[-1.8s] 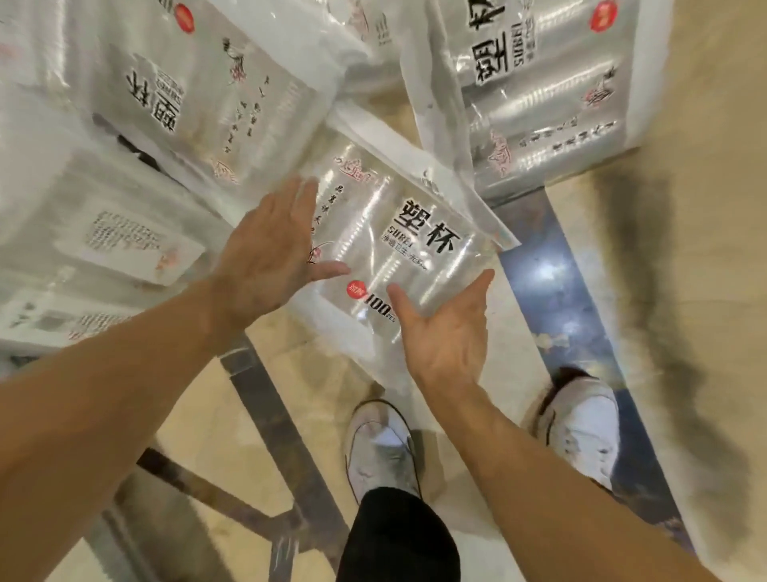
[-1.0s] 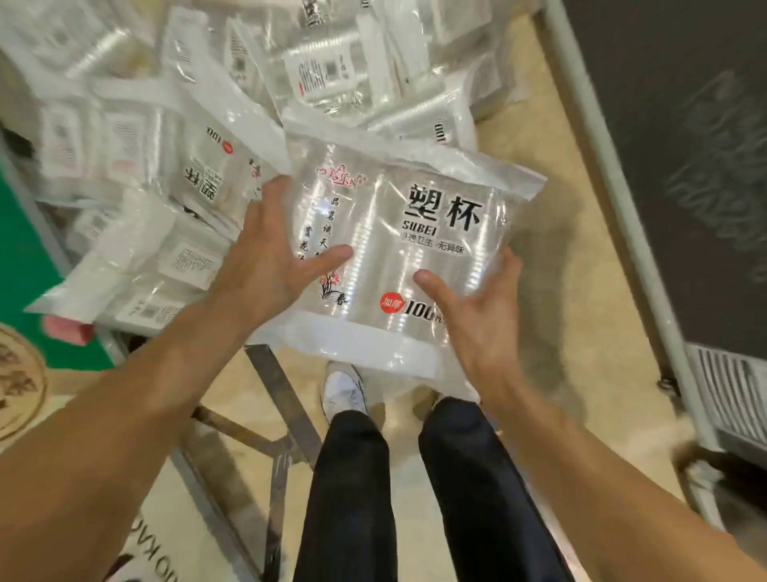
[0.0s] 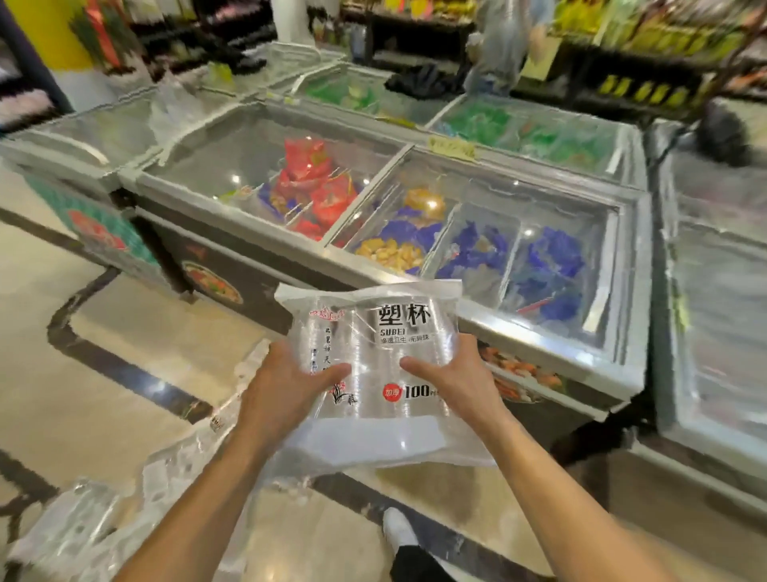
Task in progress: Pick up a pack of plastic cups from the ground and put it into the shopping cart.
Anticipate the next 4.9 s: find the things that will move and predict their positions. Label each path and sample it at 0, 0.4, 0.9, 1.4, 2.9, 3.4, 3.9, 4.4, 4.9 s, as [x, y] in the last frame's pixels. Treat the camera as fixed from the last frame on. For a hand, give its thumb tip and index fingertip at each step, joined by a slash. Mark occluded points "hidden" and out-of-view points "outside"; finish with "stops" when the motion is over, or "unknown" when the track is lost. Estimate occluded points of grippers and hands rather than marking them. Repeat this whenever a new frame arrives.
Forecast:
clear pack of plastic cups: [374, 372] [651, 507] outside hidden outside outside outside hidden hidden
left hand: [348, 364]/[303, 340] [646, 482]/[572, 397] outside unknown
right hand: [401, 360]/[437, 338] [743, 543]/outside unknown

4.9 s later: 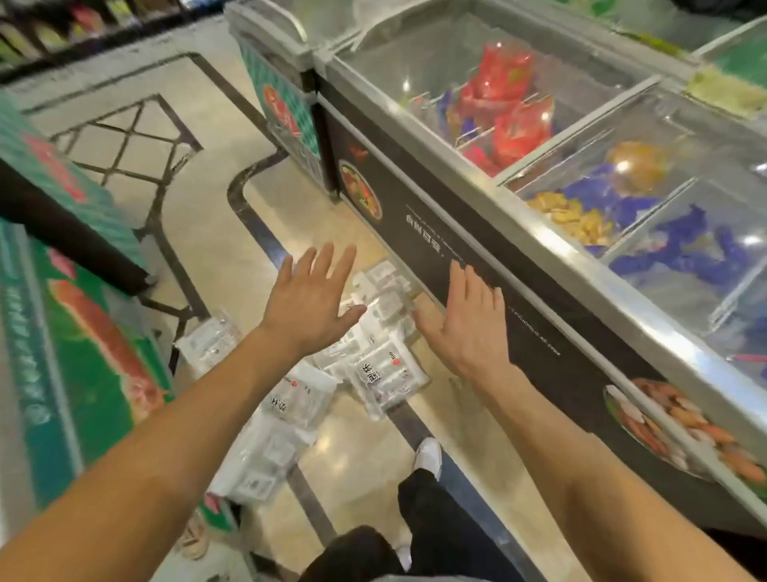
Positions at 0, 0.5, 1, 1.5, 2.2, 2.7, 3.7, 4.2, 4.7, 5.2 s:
clear pack of plastic cups: [387, 374] [387, 374] [387, 374] [391, 368] [418, 331] [510, 343] hidden hidden hidden hidden
left hand: [365, 302]/[349, 241] [378, 330]/[376, 298] [381, 366]/[376, 336] [385, 366]/[381, 336] [408, 313]/[391, 286] [505, 301]/[487, 264] unknown
right hand: [418, 300]/[460, 264] [404, 349]/[434, 335] [392, 385]/[421, 390] [394, 378]/[417, 391] [437, 328]/[473, 329] [551, 342]/[601, 377] unknown

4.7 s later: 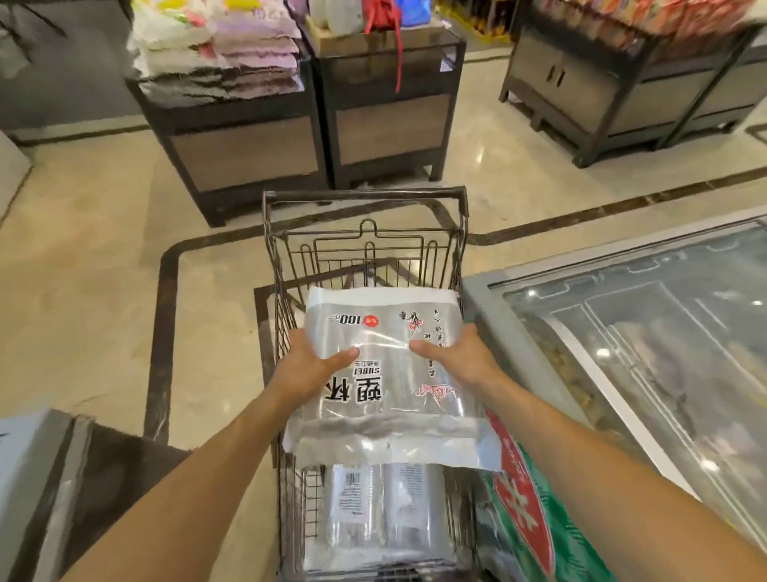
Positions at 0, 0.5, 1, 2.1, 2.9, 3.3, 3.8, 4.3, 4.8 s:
left hand: [354, 353]/[318, 336] [371, 344]/[346, 337] [376, 336]/[344, 336] unknown
right hand: [405, 340]/[453, 326] [401, 340]/[436, 333] [402, 337]/[435, 333] unknown

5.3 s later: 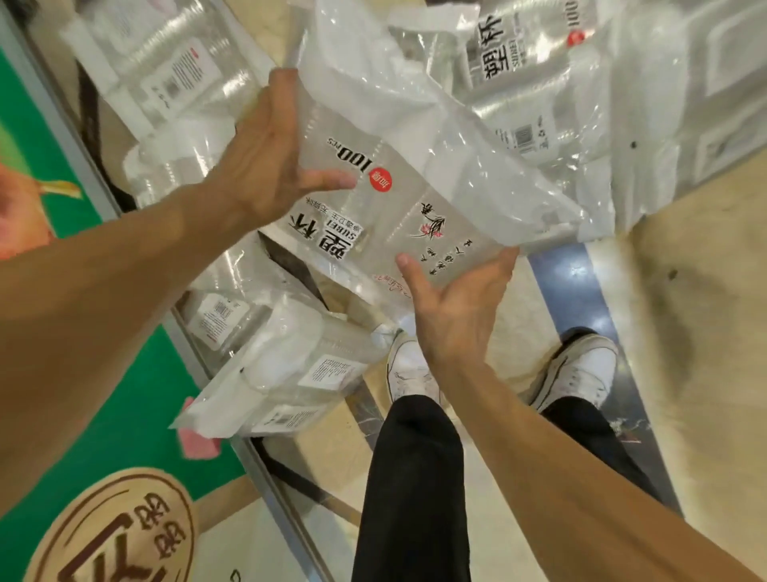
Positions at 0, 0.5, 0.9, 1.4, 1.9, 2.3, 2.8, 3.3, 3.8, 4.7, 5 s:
clear pack of plastic cups: [401, 186] hidden hidden hidden hidden hidden hidden hidden outside outside outside

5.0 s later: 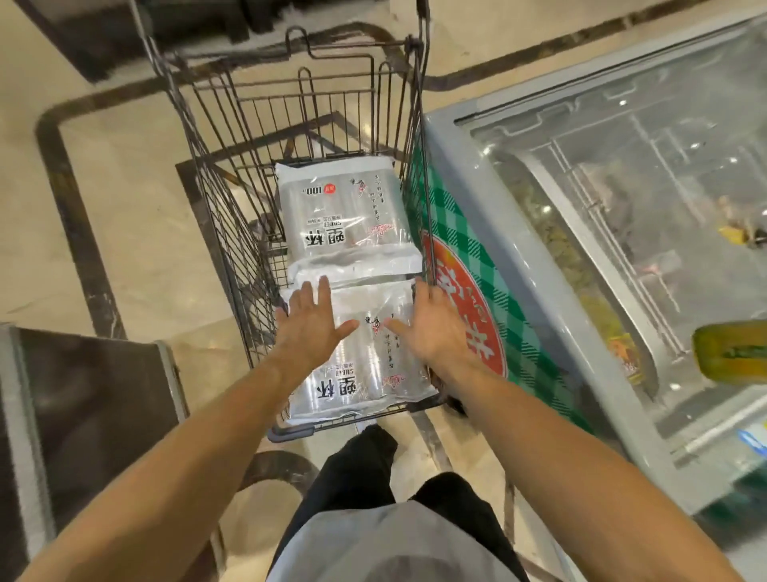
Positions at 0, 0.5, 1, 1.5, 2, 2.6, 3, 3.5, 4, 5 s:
left hand: [360, 317]/[320, 273] [692, 349]/[693, 196] unknown
right hand: [382, 318]/[419, 282] [744, 355]/outside unknown

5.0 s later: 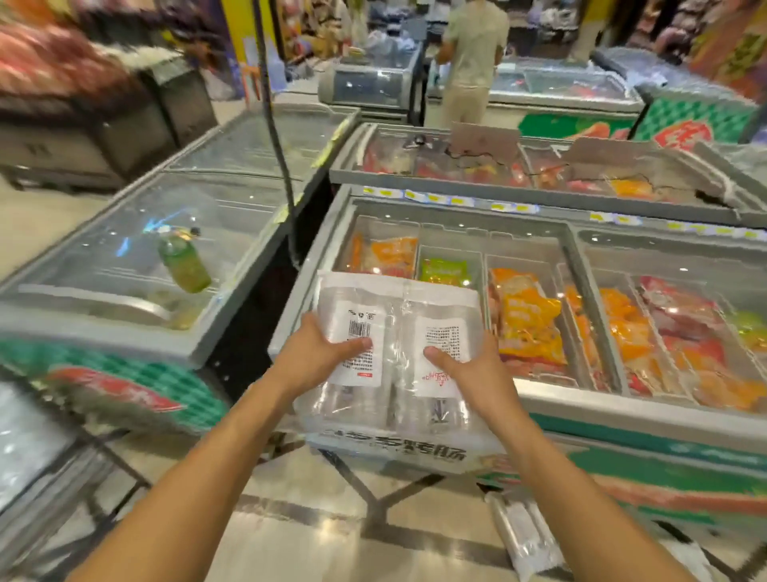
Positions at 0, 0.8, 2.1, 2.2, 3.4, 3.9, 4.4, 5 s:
clear pack of plastic cups: [395, 358] outside outside outside outside outside hidden hidden
left hand: [367, 348]/[345, 329] outside outside outside outside outside [86, 228]/[144, 162] outside/[657, 498]
right hand: [424, 349]/[466, 325] outside outside/[6, 407] outside/[12, 409] outside outside [154, 237]/[234, 210] outside

